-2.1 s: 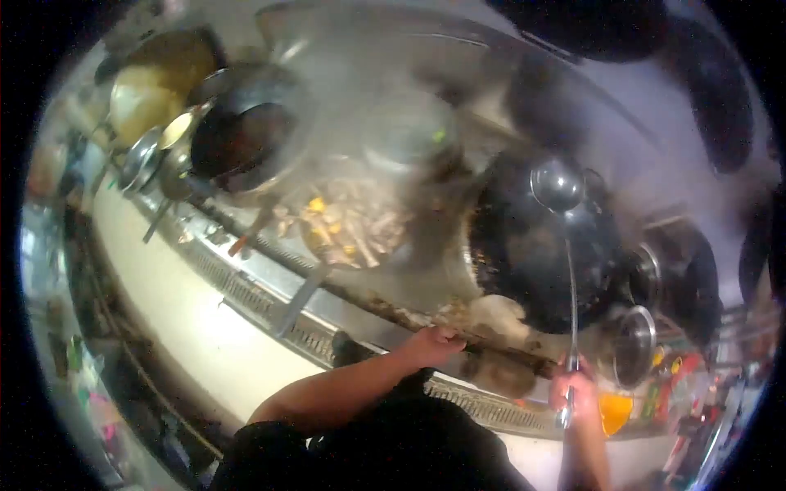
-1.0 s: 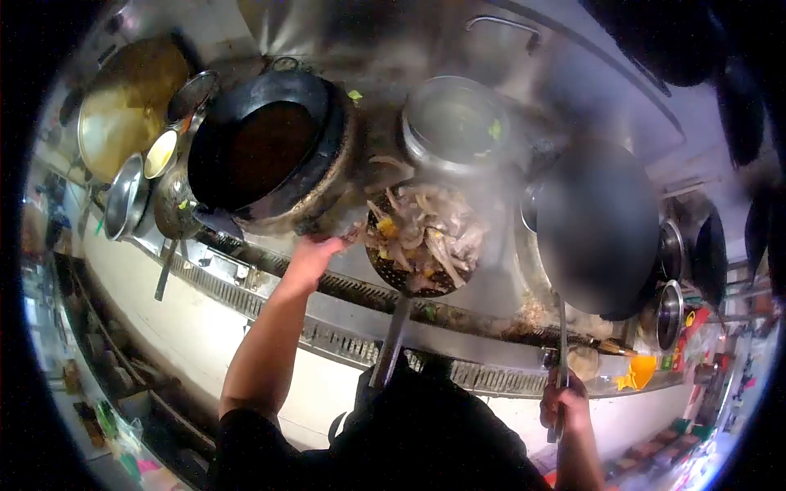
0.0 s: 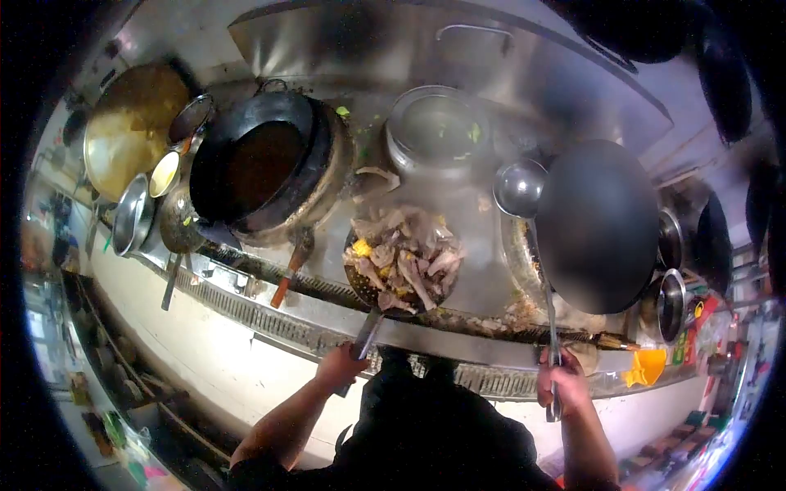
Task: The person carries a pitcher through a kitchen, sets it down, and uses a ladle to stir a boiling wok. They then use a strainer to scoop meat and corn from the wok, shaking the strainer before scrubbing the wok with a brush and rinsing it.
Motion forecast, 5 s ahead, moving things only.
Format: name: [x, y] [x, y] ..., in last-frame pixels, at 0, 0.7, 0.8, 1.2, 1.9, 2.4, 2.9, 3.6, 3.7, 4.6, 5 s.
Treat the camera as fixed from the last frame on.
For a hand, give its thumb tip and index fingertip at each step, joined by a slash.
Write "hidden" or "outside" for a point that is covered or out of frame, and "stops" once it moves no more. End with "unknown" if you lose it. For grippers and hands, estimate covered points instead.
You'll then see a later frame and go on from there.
long steel ladle: [539, 258] [531, 263] [530, 269] [526, 271] [548, 243] [625, 274] [638, 304] [593, 253] [587, 252] [510, 191] [500, 157]
long-handled strainer of meat and corn: [402, 263] [403, 268] [403, 268] [403, 268] [403, 268] [403, 268] [403, 268] [403, 268] [403, 268] [373, 226] [375, 228]
long curved piece of meat: [379, 177] [379, 177] [379, 177] [377, 169] [421, 229] hidden hidden hidden hidden hidden hidden
left hand: [366, 365]/[355, 357] [361, 194]/[360, 189] [375, 175]/[373, 167] [372, 173]/[372, 170] [412, 284]/[413, 264] [488, 226]/[488, 209] [472, 204]/[474, 191] [386, 326]/[369, 298] [367, 349]/[349, 325] [338, 328]/[332, 323] [334, 345]/[319, 334]
right hand: [548, 370]/[547, 357] [531, 365]/[523, 365] [523, 378]/[521, 374] [511, 381]/[515, 376] [547, 371]/[551, 352] [591, 404]/[597, 382] [599, 415]/[606, 395] [587, 392]/[593, 378] [581, 395]/[587, 377] [536, 278]/[542, 262] [560, 203]/[557, 189]

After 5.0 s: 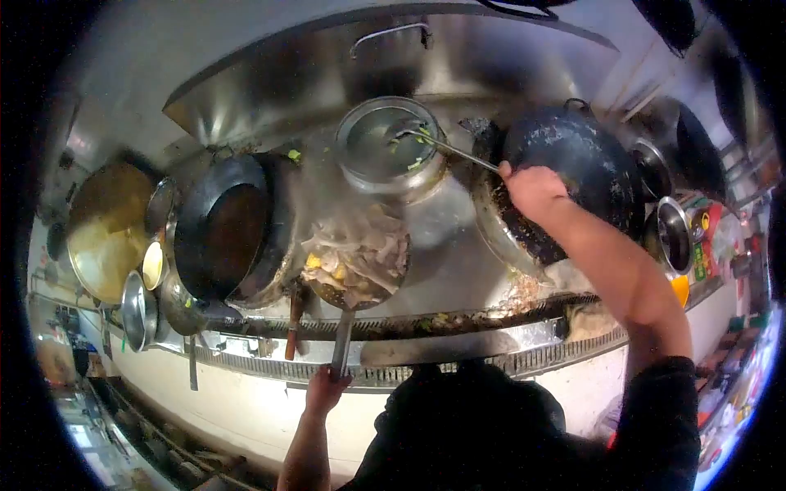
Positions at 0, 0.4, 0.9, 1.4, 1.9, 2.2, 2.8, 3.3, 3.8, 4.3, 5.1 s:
long steel ladle: [452, 150] [458, 142] [422, 167] [501, 164] [644, 235] [623, 236] [615, 241] [595, 241] stops
left hand: [350, 380]/[334, 373] [328, 380]/[329, 379] [322, 402]/[329, 407] [344, 413]/[344, 419] [416, 415]/[413, 420] [480, 405]/[473, 409] [481, 351]/[474, 345] [461, 345]/[461, 343] [467, 344]/[470, 339] stops
right hand: [519, 183]/[512, 168] [551, 190]/[538, 167] [448, 199]/[445, 201] [584, 226]/[549, 224] [681, 289]/[669, 280] [665, 269]/[654, 271] [659, 273]/[645, 278] [645, 325]/[635, 329] [579, 338]/[579, 338] [590, 320]/[591, 318] [590, 322]/[591, 320]

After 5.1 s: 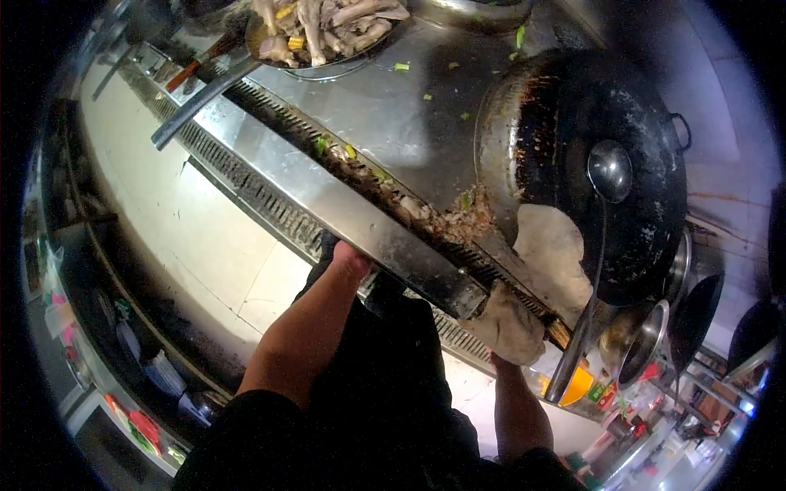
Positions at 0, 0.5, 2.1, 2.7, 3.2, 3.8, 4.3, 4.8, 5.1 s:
long steel ladle: [603, 245] [603, 245] outside [730, 111] [640, 286] [456, 135] [390, 129] [408, 124] [408, 124]
bamboo wok brush: [560, 335] [560, 335] [560, 335] [560, 335] [560, 335] [560, 335] [560, 335] [559, 342] [627, 333]
brown rag: [506, 324] [506, 324] [506, 324] [506, 324] [506, 324] [506, 324] [516, 336] [551, 348] [551, 348]
left hand: [356, 225]/[367, 221] [354, 225]/[365, 220] [199, 259]/[202, 260] [234, 233]/[237, 224] [222, 242]/[223, 239] [276, 243]/[285, 243] [300, 256]/[295, 250] [542, 291]/[523, 282] [576, 269]/[566, 268]
right hand: [498, 332]/[501, 331] [493, 336]/[495, 334] outside unknown

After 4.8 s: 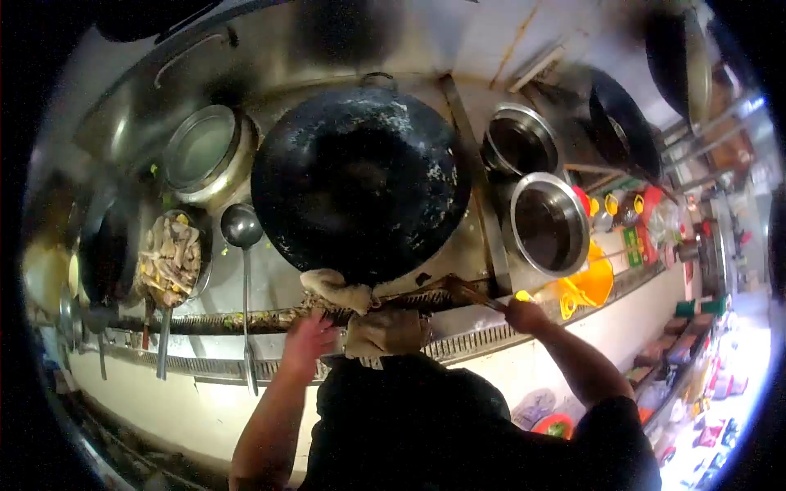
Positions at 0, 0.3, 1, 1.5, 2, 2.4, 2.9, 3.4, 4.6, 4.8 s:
bamboo wok brush: [475, 296] [470, 256] [369, 178] [371, 198] [373, 183] [363, 199] [392, 211] [378, 166] [335, 170] [408, 189]
left hand: [316, 317]/[321, 316] [344, 280]/[347, 282] [343, 284]/[348, 286] [343, 284]/[348, 283] [345, 284]/[349, 283] [343, 282]/[346, 281] [341, 282]/[344, 281] [345, 283]/[347, 281] stops
right hand: [508, 316]/[509, 310] [495, 299]/[496, 277] [377, 187]/[383, 185] [371, 195]/[372, 188] [384, 195]/[384, 189] [371, 207]/[368, 197] [396, 208]/[396, 201] [386, 179]/[388, 172] [355, 180]/[356, 177] [413, 186]/[414, 181]

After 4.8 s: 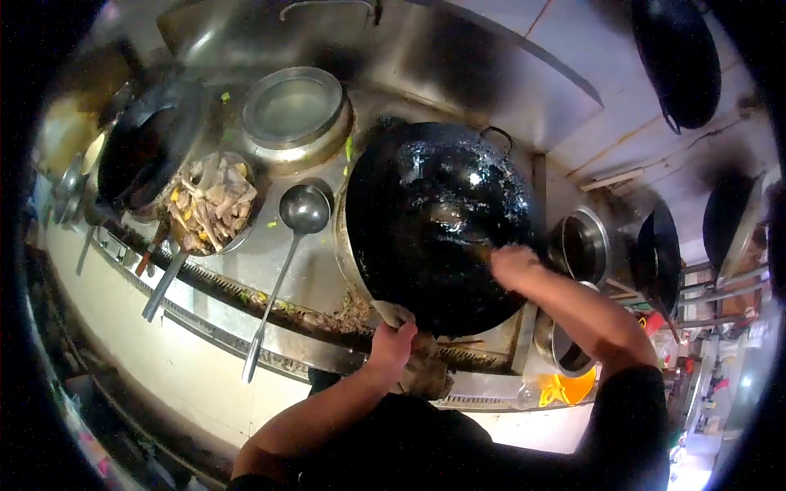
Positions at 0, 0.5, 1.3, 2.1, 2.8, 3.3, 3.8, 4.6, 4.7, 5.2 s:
bamboo wok brush: [480, 252] [494, 240] [434, 173] [464, 305] [469, 214] [428, 217] [493, 235] [432, 223] [427, 259] [438, 226]
right hand: [499, 259]/[499, 254] [511, 256]/[515, 250] [452, 205]/[452, 197] [488, 313]/[476, 300] [481, 242]/[483, 237] [442, 237]/[444, 233] [510, 252]/[510, 249] [448, 246]/[449, 236] [448, 276]/[452, 273] [451, 245]/[452, 235]

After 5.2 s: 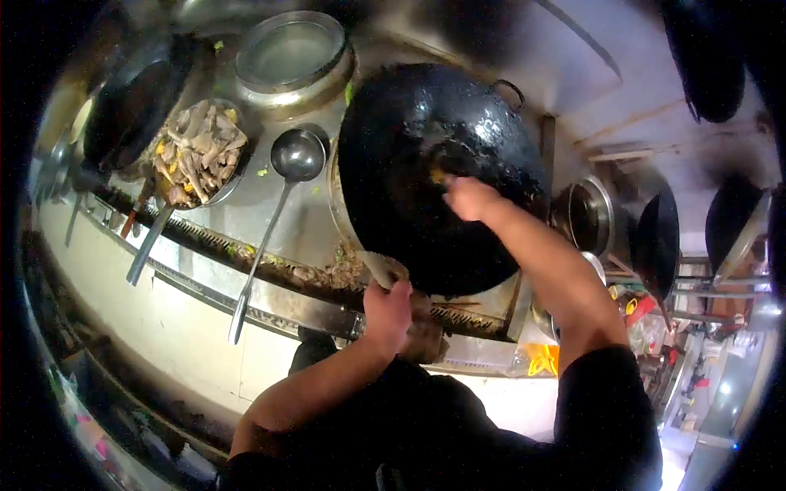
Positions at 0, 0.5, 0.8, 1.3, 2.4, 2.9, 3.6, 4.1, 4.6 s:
large black wok: [442, 179] [441, 177] [441, 178] [441, 177] [442, 178] [441, 178] [446, 180] [452, 178] [465, 194]
bamboo wok brush: [442, 178] [493, 172] [472, 239] [453, 241] [442, 228] [457, 202] [470, 227] [445, 231] [567, 204]
pale beige cloth: [384, 269] [382, 265] [381, 266] [381, 265] [381, 264] [381, 265] [380, 265] [381, 264] [368, 287]
left hand: [404, 282]/[403, 276] [403, 280]/[399, 273] [403, 279]/[400, 271] [403, 278]/[400, 272] [404, 279]/[401, 269] [402, 278]/[399, 268] [402, 278]/[400, 271] [405, 279]/[402, 272] [387, 308]/[386, 300]
right hand: [456, 199]/[456, 189] [503, 198]/[501, 192] [498, 249]/[496, 241] [481, 252]/[478, 245] [462, 245]/[464, 234] [479, 220]/[478, 209] [492, 237]/[486, 225] [466, 244]/[455, 224] [573, 242]/[579, 224]

